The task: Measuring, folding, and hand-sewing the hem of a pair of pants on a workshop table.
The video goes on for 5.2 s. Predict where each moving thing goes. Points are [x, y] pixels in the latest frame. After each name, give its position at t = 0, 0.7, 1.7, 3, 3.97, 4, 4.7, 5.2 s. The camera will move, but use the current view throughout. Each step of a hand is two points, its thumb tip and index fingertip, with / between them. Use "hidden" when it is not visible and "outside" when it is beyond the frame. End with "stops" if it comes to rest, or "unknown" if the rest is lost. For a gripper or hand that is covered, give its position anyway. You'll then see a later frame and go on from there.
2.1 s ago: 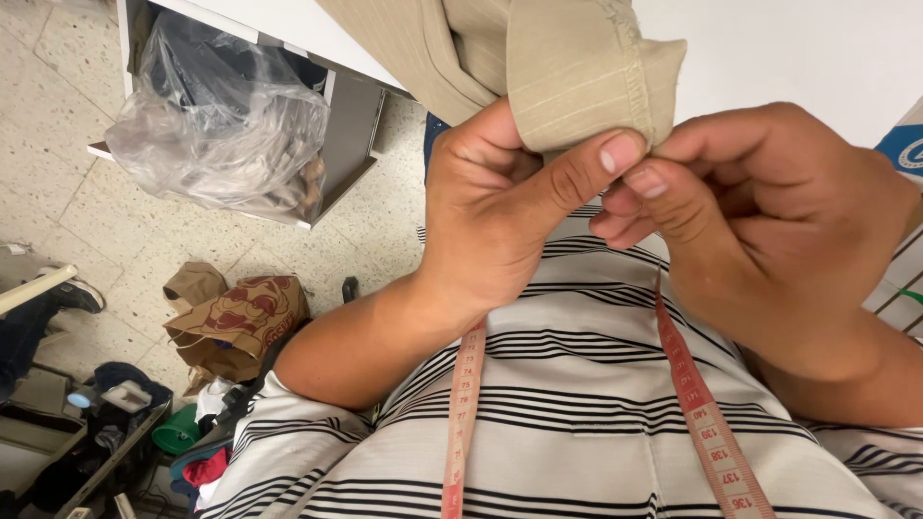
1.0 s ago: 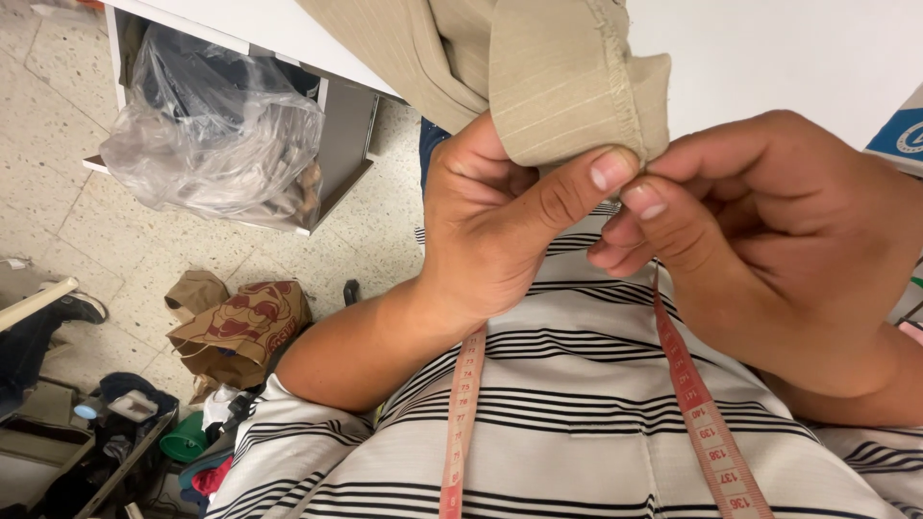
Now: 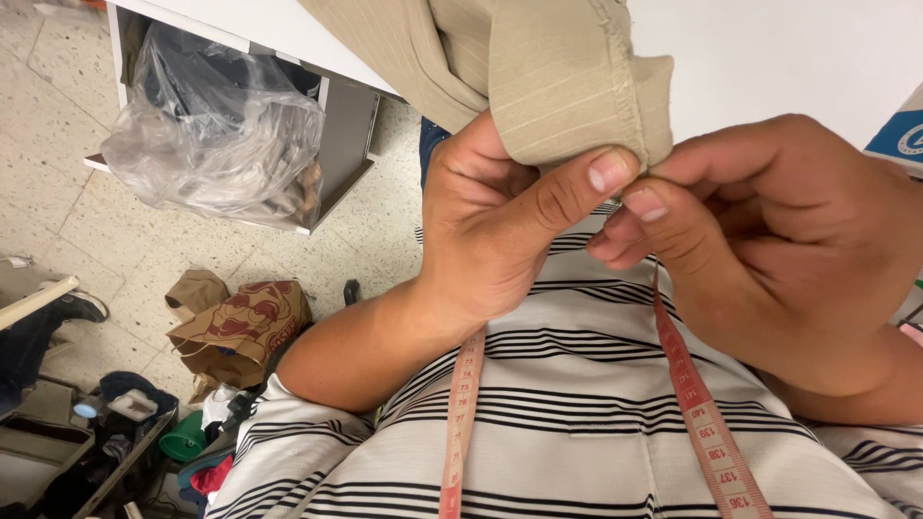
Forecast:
beige pinstriped pants: [545, 75] [545, 79] [554, 90] [539, 91] [543, 95] [544, 95] [533, 104] [535, 106]
sewing needle with thread: [643, 173] hidden hidden hidden hidden hidden [654, 194] [654, 199]
left hand: [619, 173]/[611, 171] [617, 174]/[609, 157] [631, 189]/[618, 162] [629, 182]/[614, 162] [636, 190]/[623, 161] [637, 191]/[622, 164] [630, 201]/[603, 183] [625, 203]/[599, 185]
right hand: [637, 184]/[651, 181] [642, 171]/[657, 173] [645, 196]/[658, 192] [658, 194]/[661, 168] [659, 202]/[666, 174] [661, 204]/[669, 175] [662, 211]/[670, 188] [659, 217]/[667, 194]

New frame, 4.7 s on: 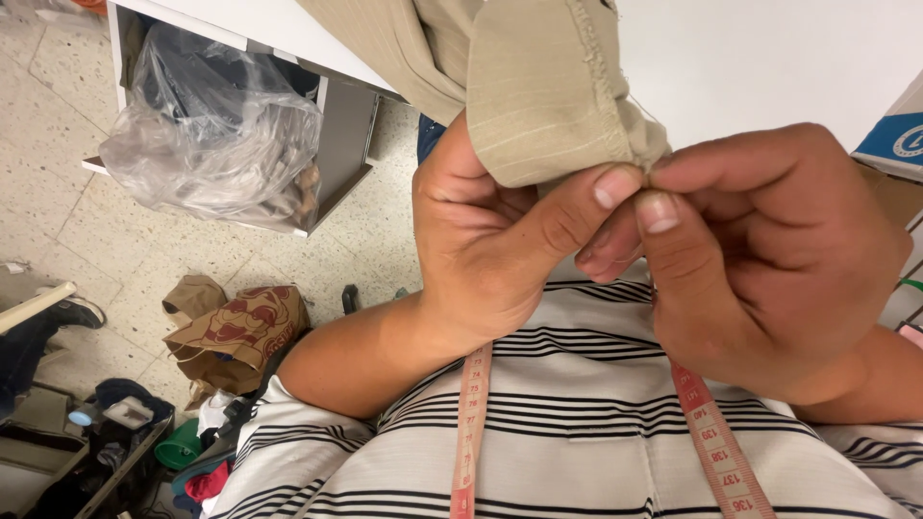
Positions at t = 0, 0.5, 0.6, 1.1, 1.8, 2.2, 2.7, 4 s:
left hand: [622, 182]/[595, 165] [617, 184]/[591, 167] [619, 184]/[604, 157] [614, 183]/[602, 168] [616, 181]/[613, 160] [618, 189]/[621, 158] [611, 184]/[610, 172] [602, 175]/[605, 151]
right hand: [655, 198]/[663, 176] [652, 205]/[661, 183] [656, 200]/[651, 184] [653, 197]/[635, 199] [656, 196]/[671, 180] [657, 205]/[678, 188] [653, 200]/[649, 190] [648, 186]/[632, 205]

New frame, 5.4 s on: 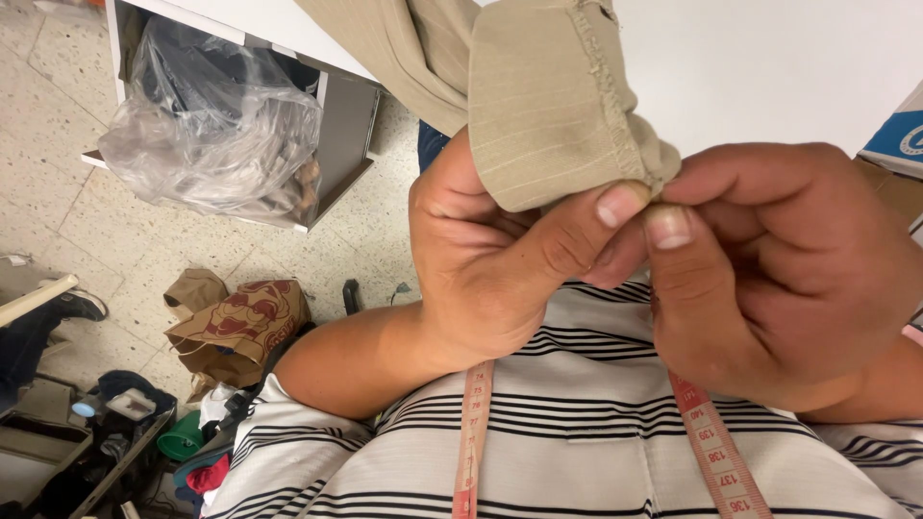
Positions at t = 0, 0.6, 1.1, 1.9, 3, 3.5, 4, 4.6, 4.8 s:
beige pinstriped pants: [531, 108] [540, 101] [541, 101] [541, 100] [537, 87] [542, 84] [539, 89] [547, 89] [549, 88]
left hand: [621, 198]/[626, 163] [623, 193]/[629, 149] [626, 191]/[634, 155] [630, 195]/[622, 164] [612, 174]/[598, 135] [617, 175]/[603, 123] [602, 172]/[599, 118] [613, 172]/[609, 125] [616, 174]/[605, 130]
right hand: [659, 212]/[674, 184] [667, 211]/[677, 186] [673, 216]/[681, 189] [661, 204]/[656, 214] [661, 202]/[646, 203] [672, 202]/[659, 204] [673, 218]/[681, 179] [685, 192]/[654, 207] [679, 184]/[648, 195]

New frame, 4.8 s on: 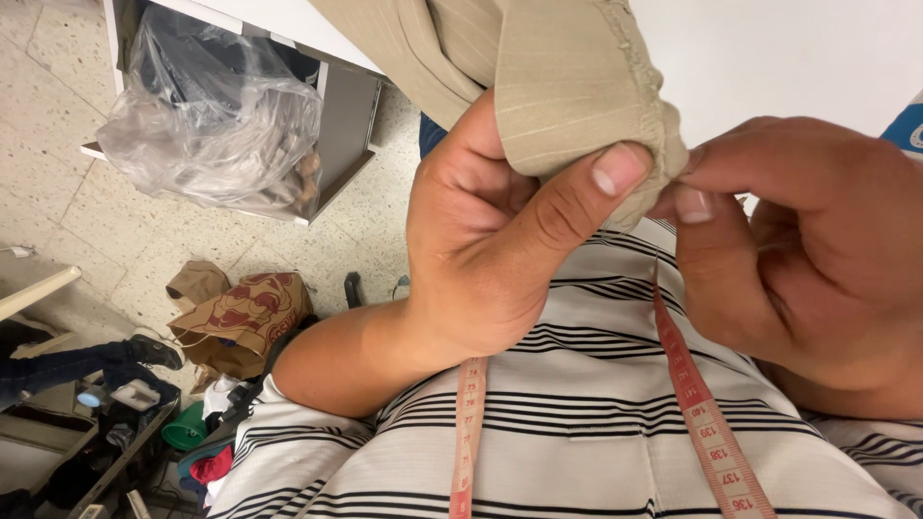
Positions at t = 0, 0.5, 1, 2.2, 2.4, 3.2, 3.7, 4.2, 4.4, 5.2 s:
beige pinstriped pants: [554, 78] [558, 87] [568, 81] [559, 102] [564, 102] [570, 101] [571, 91] stops
left hand: [623, 169]/[612, 123] [631, 184]/[622, 143] [639, 174]/[629, 127] [642, 211]/[640, 154] [651, 213]/[637, 164] [657, 206]/[643, 194] [639, 198]/[598, 148] [640, 199]/[595, 141] stops
right hand: [687, 179]/[655, 190] [685, 191]/[658, 203] [705, 180]/[665, 185] [701, 224]/[697, 191] [700, 221]/[689, 188] [691, 210]/[660, 237] [708, 204]/[684, 213] [716, 210]/[696, 189] [689, 212]/[662, 231] [688, 211]/[654, 230]

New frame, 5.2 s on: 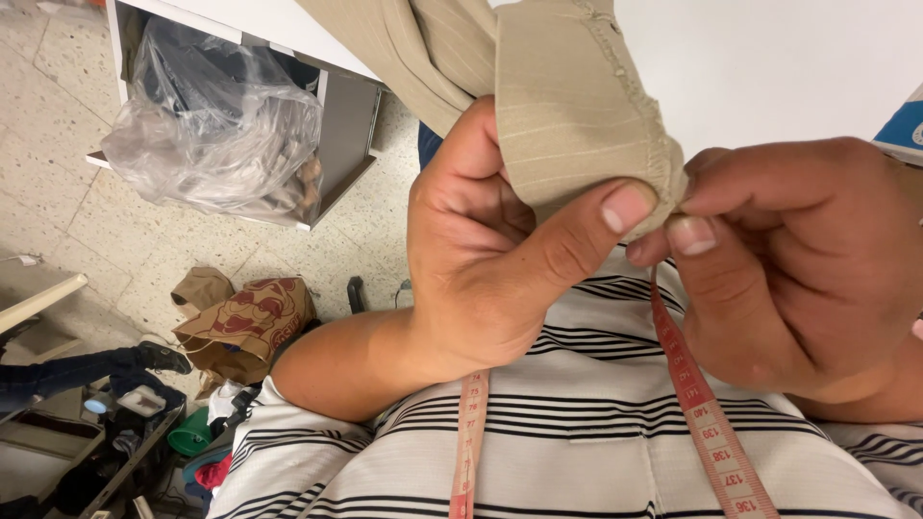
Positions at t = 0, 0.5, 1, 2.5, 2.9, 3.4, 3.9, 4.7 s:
beige pinstriped pants: [555, 99] [563, 106] [570, 108] [547, 116] [546, 118] [550, 122] [556, 122] [558, 117]
sewing needle with thread: [678, 212] [689, 215] hidden [670, 201] [663, 215] [661, 221] hidden hidden
left hand: [626, 202]/[584, 145] [639, 213]/[594, 149] [645, 220]/[598, 173] [633, 209]/[594, 148] [622, 214]/[585, 149] [627, 220]/[592, 155] [631, 223]/[600, 152] [633, 201]/[609, 143]
right hand: [677, 213]/[646, 232] [710, 210]/[681, 223] [687, 217]/[664, 258] [659, 207]/[662, 214] [660, 227]/[651, 184] [668, 231]/[653, 183] [674, 231]/[660, 192] [674, 236]/[643, 205]

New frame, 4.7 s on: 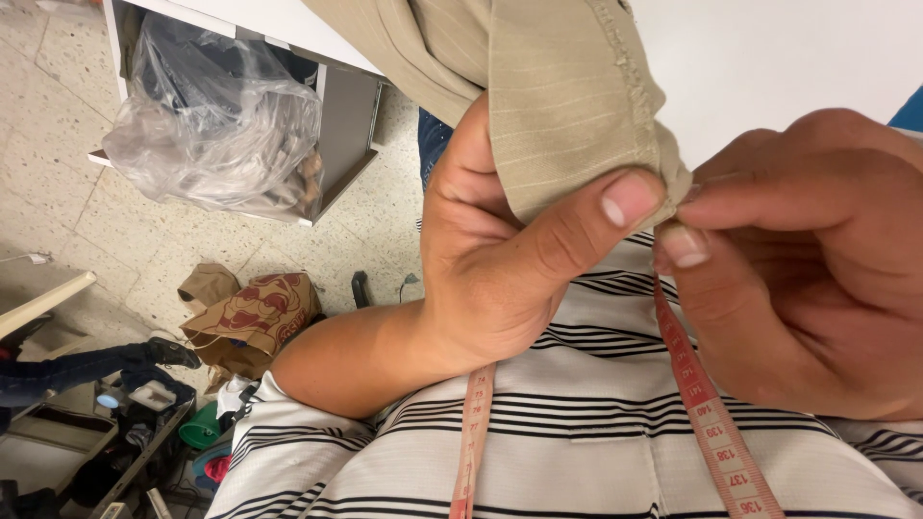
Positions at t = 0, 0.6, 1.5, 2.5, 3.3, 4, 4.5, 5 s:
sewing needle with thread: hidden [678, 225] [678, 225] [682, 228] [678, 225] [684, 216] [688, 211] [684, 206]
left hand: [633, 192]/[608, 131] [633, 202]/[607, 135] [628, 199]/[603, 146] [635, 207]/[605, 139] [635, 205]/[615, 156] [648, 231]/[602, 177] [644, 222]/[586, 173] [646, 209]/[589, 174]
right hand: [677, 228]/[645, 196] [679, 227]/[655, 193] [670, 224]/[650, 208] [686, 231]/[645, 211] [678, 215]/[677, 199] [684, 228]/[697, 187] [713, 210]/[709, 187] [698, 202]/[712, 182]

